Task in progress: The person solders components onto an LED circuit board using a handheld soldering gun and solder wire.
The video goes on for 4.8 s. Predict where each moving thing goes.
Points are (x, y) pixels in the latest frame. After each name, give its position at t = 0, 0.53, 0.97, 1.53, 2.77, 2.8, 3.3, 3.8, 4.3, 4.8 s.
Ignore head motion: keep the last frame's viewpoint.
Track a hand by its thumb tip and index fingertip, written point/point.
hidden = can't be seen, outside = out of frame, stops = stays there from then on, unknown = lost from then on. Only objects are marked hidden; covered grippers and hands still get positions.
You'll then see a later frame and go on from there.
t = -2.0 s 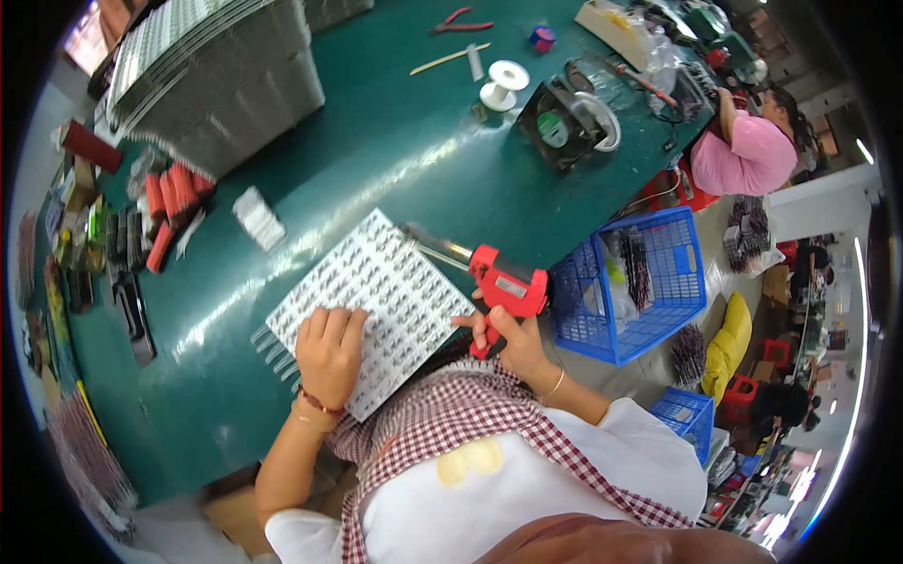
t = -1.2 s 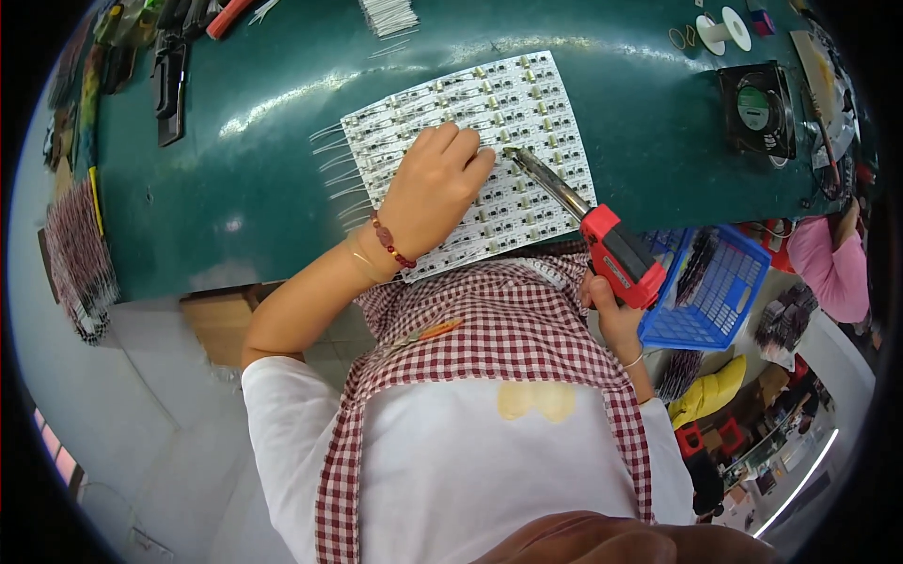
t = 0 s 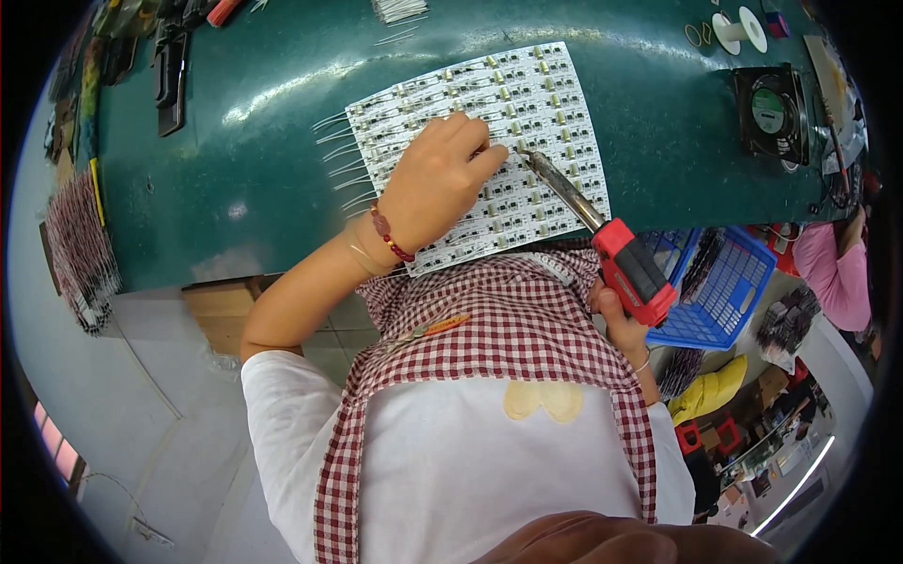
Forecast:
red and black soldering gun: (621, 254) (629, 255) (630, 261) (616, 264) (616, 265) (620, 267) (628, 268) (617, 270) (626, 271) (626, 280)
left hand: (477, 165)/(499, 154) (483, 169)/(505, 156) (488, 182)/(507, 167) (487, 183)/(506, 168) (487, 179)/(503, 168) (488, 179)/(503, 168) (486, 176)/(498, 167) (489, 186)/(506, 172) (487, 187)/(501, 171) (491, 195)/(505, 180)
right hand: (595, 290)/(596, 284) (589, 296)/(591, 286) (597, 302)/(596, 285) (583, 303)/(586, 292) (585, 303)/(593, 287) (585, 304)/(593, 288) (596, 306)/(594, 292) (585, 307)/(591, 291) (590, 309)/(593, 295) (593, 317)/(592, 308)

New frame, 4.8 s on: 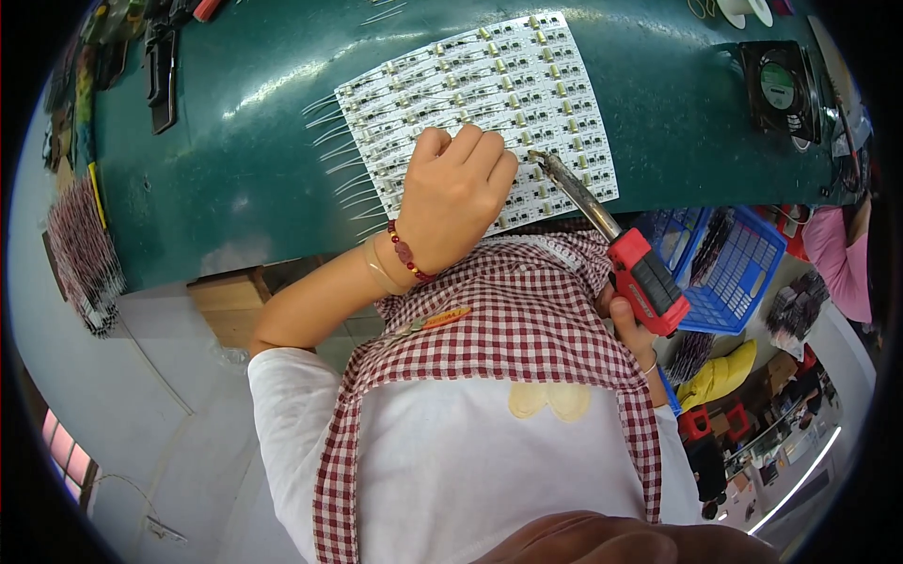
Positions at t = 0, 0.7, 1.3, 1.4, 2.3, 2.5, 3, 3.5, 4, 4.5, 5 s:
left hand: (492, 176)/(507, 159) (493, 174)/(507, 162) (495, 172)/(508, 163) (495, 171)/(507, 161) (492, 173)/(509, 161) (490, 172)/(507, 160) (495, 176)/(512, 165) (495, 178)/(512, 164) (495, 180)/(512, 166) (496, 188)/(514, 175) (496, 189)/(516, 174)

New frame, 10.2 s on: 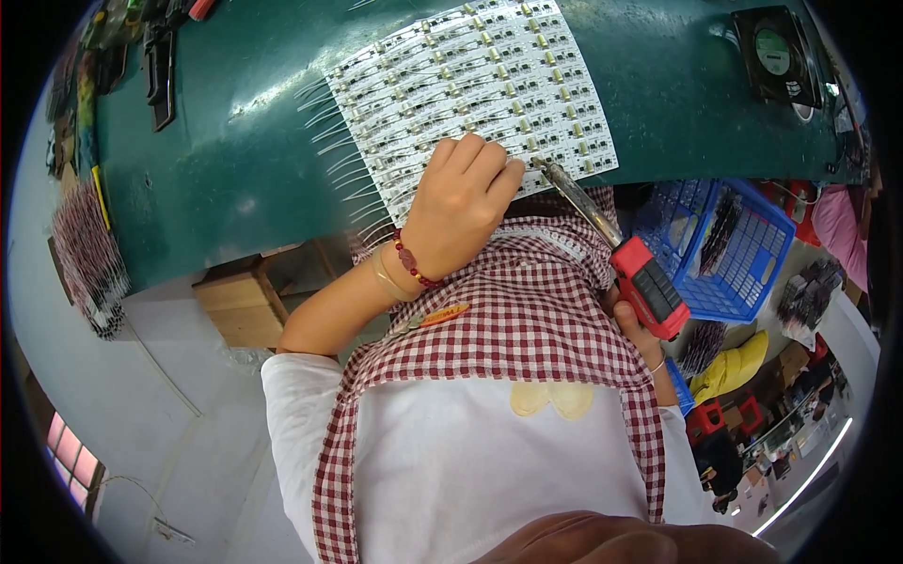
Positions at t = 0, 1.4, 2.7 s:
red and black soldering gun: (638, 268) (644, 275) (652, 281)

